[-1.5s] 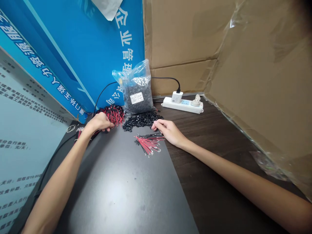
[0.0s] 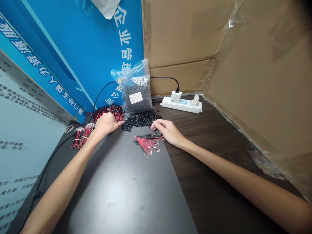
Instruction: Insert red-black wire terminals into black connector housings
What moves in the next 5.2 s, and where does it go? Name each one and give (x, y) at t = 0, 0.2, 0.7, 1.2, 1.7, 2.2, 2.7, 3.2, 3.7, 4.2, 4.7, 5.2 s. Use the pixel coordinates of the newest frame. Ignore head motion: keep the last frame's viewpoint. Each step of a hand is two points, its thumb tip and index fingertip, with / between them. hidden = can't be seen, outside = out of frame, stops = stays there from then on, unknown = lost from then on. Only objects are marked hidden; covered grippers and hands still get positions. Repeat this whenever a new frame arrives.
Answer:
small black connector housing: hidden hidden hidden hidden (128, 129) (130, 129) (141, 123) (147, 127) (145, 129) (144, 127) (147, 131) (147, 128)
left hand: (123, 122)/(115, 128) (122, 122)/(116, 128) (122, 115)/(119, 122) (125, 128)/(122, 127) (126, 128)/(125, 129) (128, 125)/(128, 126) (139, 125)/(143, 122) (146, 129)/(146, 128) (146, 130)/(143, 129) (144, 128)/(143, 128) (146, 132)/(148, 133) (145, 131)/(147, 132)
right hand: (153, 122)/(152, 130) (153, 122)/(152, 130) (153, 122)/(152, 130) (152, 124)/(153, 130) (152, 138)/(149, 138) (148, 142)/(147, 139) (150, 136)/(150, 138) (151, 128)/(151, 131) (150, 128)/(151, 131) (153, 123)/(151, 125) (154, 123)/(153, 126) (149, 129)/(149, 132)

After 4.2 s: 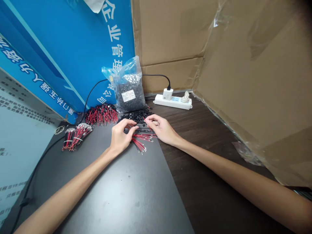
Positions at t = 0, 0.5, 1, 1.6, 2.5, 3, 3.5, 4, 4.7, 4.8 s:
left hand: (138, 126)/(136, 126) (139, 130)/(142, 130) (138, 129)/(140, 129) (137, 124)/(136, 123) stops
right hand: (146, 120)/(144, 123) (147, 120)/(147, 124) (142, 127)/(143, 129) (145, 123)/(145, 126) (144, 125)/(144, 129) (143, 126)/(144, 129) (143, 127)/(144, 130) (143, 127)/(143, 130) (145, 124)/(145, 128) (145, 124)/(145, 128)

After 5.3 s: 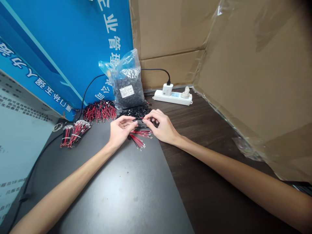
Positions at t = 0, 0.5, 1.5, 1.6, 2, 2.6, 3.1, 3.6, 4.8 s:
right hand: (144, 120)/(145, 123) (143, 122)/(143, 125) (142, 124)/(143, 128) (142, 124)/(143, 128) (143, 124)/(143, 128) (144, 120)/(145, 124) (144, 119)/(149, 120) (143, 124)/(144, 116) (142, 125)/(145, 118)

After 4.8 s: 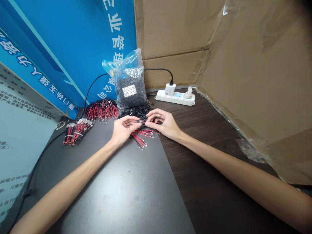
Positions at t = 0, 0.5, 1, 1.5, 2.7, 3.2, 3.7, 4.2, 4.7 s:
small black connector housing: (141, 121) (142, 122) (143, 125) (143, 125) (134, 119) (130, 117) (131, 117) (124, 112) (106, 102)
red wire with metal terminal: (146, 123) (146, 124) (146, 125) (146, 126) (140, 121) (138, 118) (139, 119) (131, 117) (112, 107)
left hand: (143, 125)/(139, 120) (144, 127)/(141, 122) (145, 128)/(142, 125) (145, 129)/(141, 125) (136, 120)/(132, 117) (132, 118)/(128, 115) (133, 119)/(130, 116) (126, 114)/(123, 110) (110, 104)/(107, 100)
right hand: (144, 124)/(147, 117) (144, 125)/(146, 118) (144, 126)/(145, 120) (143, 128)/(145, 123) (142, 122)/(146, 121) (148, 115)/(146, 117) (145, 120)/(146, 123) (148, 119)/(149, 122) (145, 129)/(144, 128)

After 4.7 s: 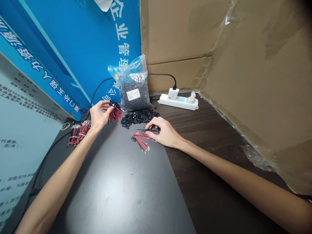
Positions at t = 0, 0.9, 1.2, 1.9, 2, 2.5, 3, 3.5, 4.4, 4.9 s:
bunch of loose red and black wires: (144, 138) (144, 140) (142, 139) (144, 132) (144, 132) (144, 132) (148, 133) stops
small black connector housing: hidden hidden hidden hidden hidden (136, 122) (138, 122) (143, 121) (145, 124) (145, 124)
black wire with metal terminal: hidden hidden hidden hidden hidden hidden (148, 127) (151, 121) (149, 125) (149, 125)
left hand: (115, 107)/(111, 102) (134, 141)/(131, 138) (138, 142)/(134, 139) (133, 137)/(138, 134) (135, 135)/(138, 131) (136, 125)/(136, 122) (137, 124)/(136, 118) (141, 124)/(141, 119) (146, 126)/(145, 123) (147, 127)/(144, 125)
right hand: (148, 132)/(147, 131) (144, 138)/(146, 137) (143, 150)/(149, 144) (150, 133)/(149, 136) (150, 133)/(149, 135) (151, 129)/(151, 132) (150, 127)/(150, 129) (151, 120)/(154, 119) (148, 127)/(154, 125) (149, 127)/(153, 123)

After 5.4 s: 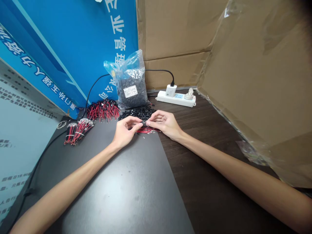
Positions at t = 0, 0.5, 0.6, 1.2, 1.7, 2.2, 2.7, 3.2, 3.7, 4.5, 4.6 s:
small black connector housing: (143, 122) (143, 123) (143, 123) (144, 125) (135, 118) (129, 117) (129, 117) (137, 123) (142, 122) stops
black wire with metal terminal: (146, 123) (146, 123) (147, 123) (148, 125) (142, 119) (135, 119) hidden hidden hidden hidden hidden
red wire with metal terminal: hidden hidden hidden hidden hidden hidden (142, 128) (151, 114) (147, 121) stops
left hand: (145, 125)/(141, 123) (144, 126)/(142, 123) (144, 126)/(142, 123) (145, 127)/(143, 126) (137, 119)/(134, 118) (129, 116)/(126, 116) (128, 117)/(126, 117) (138, 124)/(135, 122) (143, 126)/(141, 122) stops
right hand: (146, 124)/(151, 121) (146, 124)/(151, 121) (146, 124)/(151, 121) (144, 128)/(148, 126) (143, 128)/(144, 123) (143, 133)/(144, 132) (143, 127)/(146, 129) (147, 118)/(149, 120) (146, 124)/(150, 123) (146, 122)/(149, 119) (146, 123)/(149, 119)

